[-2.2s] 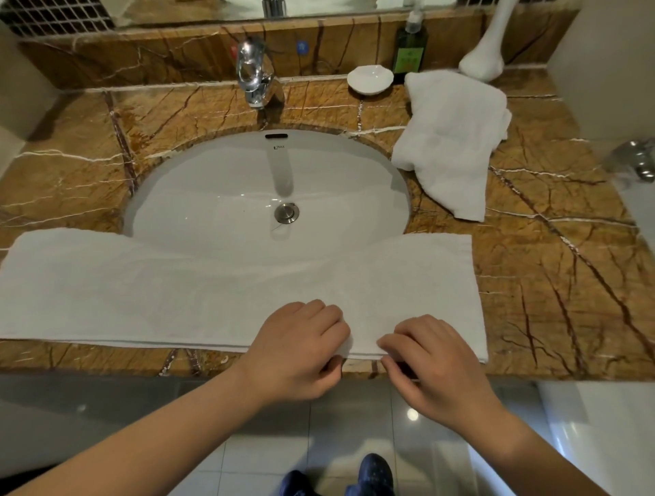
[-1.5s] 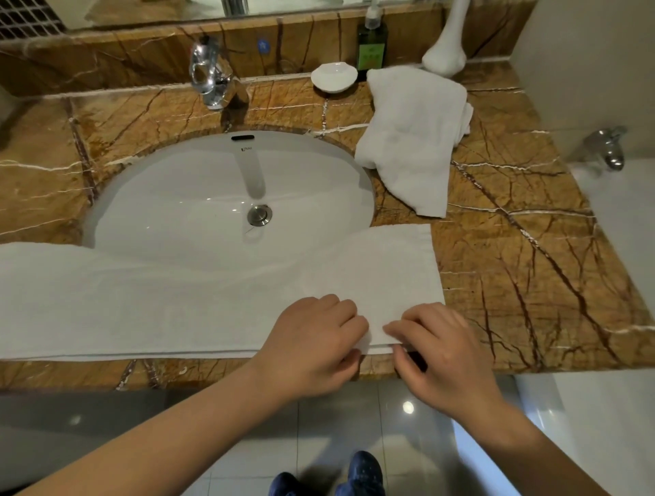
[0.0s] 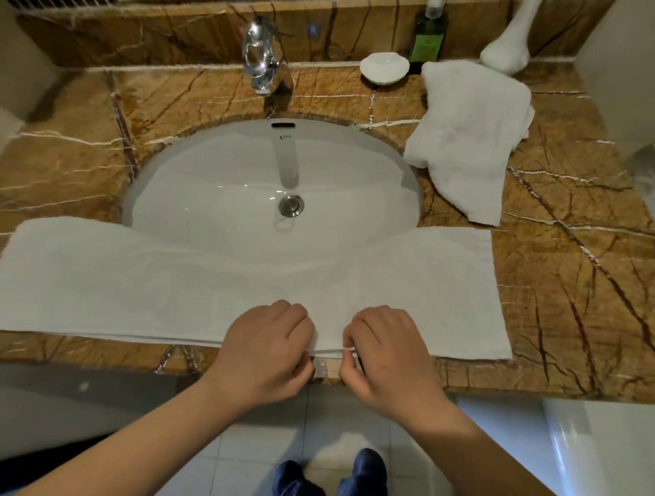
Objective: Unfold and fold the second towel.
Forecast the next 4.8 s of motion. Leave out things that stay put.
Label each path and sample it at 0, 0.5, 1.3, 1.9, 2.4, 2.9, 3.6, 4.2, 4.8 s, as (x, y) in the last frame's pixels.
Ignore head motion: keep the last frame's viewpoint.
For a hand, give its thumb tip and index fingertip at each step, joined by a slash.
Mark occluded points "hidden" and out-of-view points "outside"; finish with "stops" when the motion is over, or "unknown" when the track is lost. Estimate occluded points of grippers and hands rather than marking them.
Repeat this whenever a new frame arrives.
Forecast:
white folded hand towel: (256, 291) (253, 289) (272, 309) (277, 326) (259, 324) (250, 325) (226, 325) (264, 324) (260, 323)
left hand: (299, 355)/(293, 346) (271, 355)/(271, 346) (272, 295)/(271, 268) (254, 305)/(252, 276) (167, 297)/(171, 265) (116, 300)/(125, 264) (91, 294)/(111, 259) (153, 300)/(172, 265) (238, 313)/(251, 277)
right hand: (351, 349)/(352, 344) (356, 360)/(352, 354) (383, 301)/(406, 259) (395, 308)/(420, 267) (336, 308)/(354, 268) (378, 302)/(399, 267) (114, 298)/(138, 264) (184, 294)/(207, 259) (294, 294)/(312, 258)

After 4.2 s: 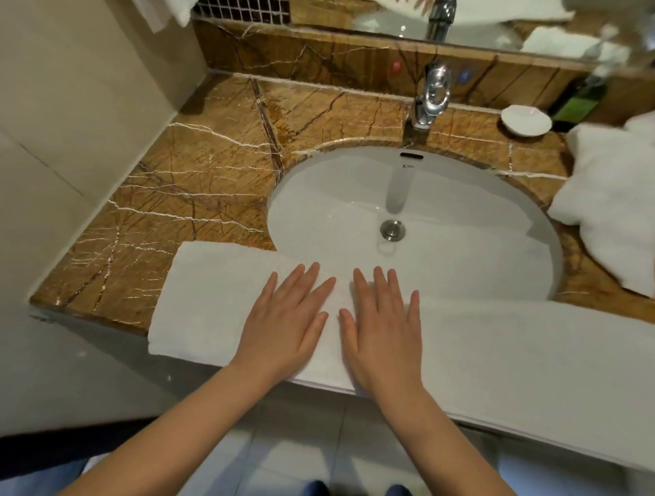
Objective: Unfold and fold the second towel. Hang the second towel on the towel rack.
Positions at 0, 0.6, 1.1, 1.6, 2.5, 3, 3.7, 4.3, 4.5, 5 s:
white folded hand towel: (430, 353) (422, 351) (430, 351) (431, 354) (394, 344) (433, 311) (569, 204) hidden hidden hidden
left hand: (323, 308)/(331, 276) (405, 337)/(407, 302) (419, 352)/(410, 313) (420, 300)/(419, 284) (409, 296)/(385, 295) (462, 242)/(438, 247) outside unknown
right hand: (349, 307)/(361, 276) (469, 331)/(473, 296) (511, 355)/(512, 325) (528, 390)/(540, 367) (423, 384)/(419, 408) (525, 349)/(498, 365) outside unknown

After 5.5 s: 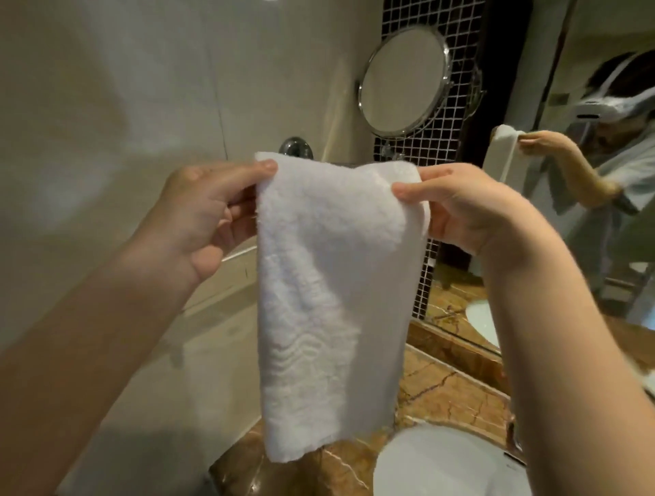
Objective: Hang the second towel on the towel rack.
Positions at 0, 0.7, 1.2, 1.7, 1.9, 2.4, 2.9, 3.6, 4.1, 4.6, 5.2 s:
white folded hand towel: (336, 302) (275, 181) (268, 183) (262, 186) (260, 187) (266, 231) (268, 272) (271, 301) stops
left hand: (276, 164)/(283, 177) (204, 4)/(201, 6) unknown
right hand: (390, 193)/(381, 189) (303, 61)/(289, 51) unknown

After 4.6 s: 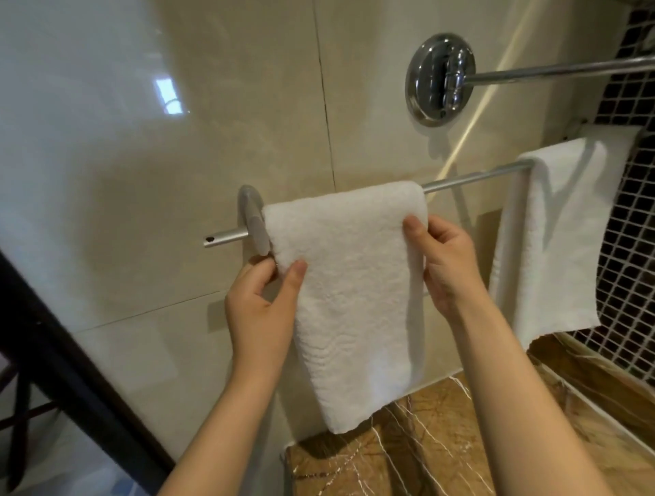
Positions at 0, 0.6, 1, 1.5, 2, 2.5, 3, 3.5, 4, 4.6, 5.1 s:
white folded hand towel: (353, 299) (350, 295) (350, 291) (351, 294) (349, 298) (351, 299) (352, 295) (345, 285) (348, 288) (345, 286) (351, 288)
left hand: (302, 261)/(302, 272) (308, 274)/(316, 287) (310, 295)/(318, 290) (326, 325)/(323, 327) (333, 359)/(333, 375) (338, 391)/(342, 379) (335, 404)/(339, 406) (344, 417)/(342, 412) (347, 421)/(342, 416) (350, 425)/(343, 414) (351, 430)/(342, 417)
right hand: (406, 220)/(394, 225) (408, 236)/(391, 246) (410, 258)/(398, 253) (400, 293)/(397, 298) (405, 326)/(400, 315) (408, 346)/(403, 339) (409, 360)/(420, 391) (408, 387)/(404, 396) (399, 389)/(399, 386) (401, 389)/(400, 385) (373, 426)/(386, 417)

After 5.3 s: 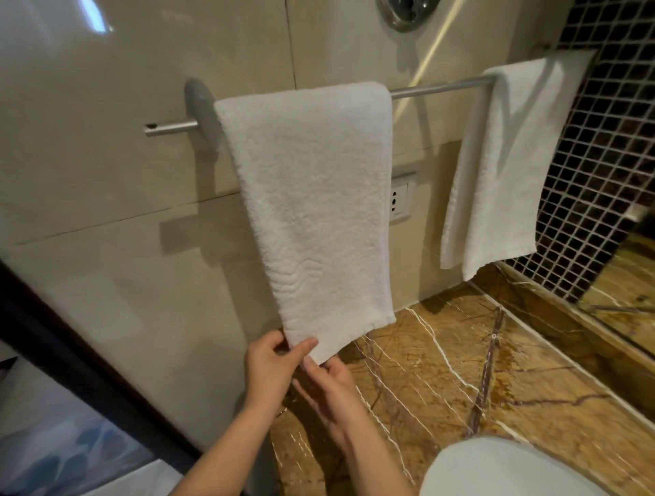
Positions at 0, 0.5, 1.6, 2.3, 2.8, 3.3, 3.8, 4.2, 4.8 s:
white folded hand towel: (317, 215) (327, 220) (327, 212) (375, 194) (406, 186) (428, 184) (431, 185) (448, 174) (399, 113)
left hand: (313, 341)/(307, 336) (275, 305)/(273, 300) (244, 130)/(249, 128) (314, 111)/(321, 109) (355, 106)/(363, 103) (380, 103)/(391, 99) (384, 100)/(395, 95) (391, 116)/(389, 107) outside
right hand: (300, 363)/(297, 353) (297, 354)/(294, 357) (309, 341)/(303, 355) (348, 322)/(342, 334) (374, 313)/(369, 323) (388, 308)/(382, 317) (397, 307)/(390, 316) (416, 316)/(417, 319) outside

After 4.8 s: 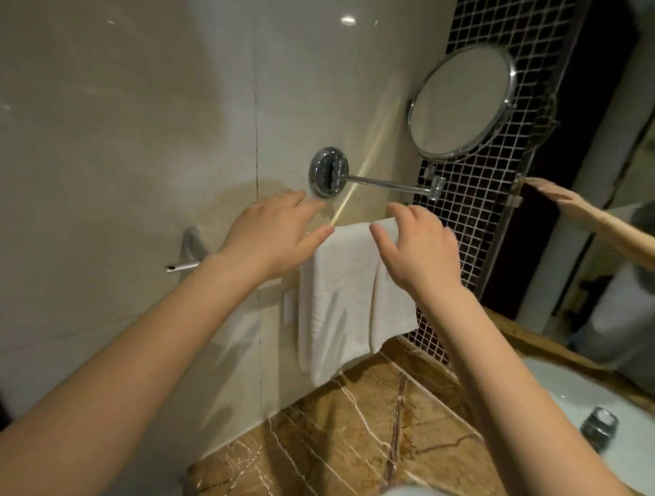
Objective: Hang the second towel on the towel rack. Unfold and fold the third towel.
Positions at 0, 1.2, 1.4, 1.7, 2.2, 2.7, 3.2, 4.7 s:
left hand: (332, 223)/(327, 194) outside/(652, 295) outside unknown
right hand: (376, 221)/(391, 203) outside outside unknown

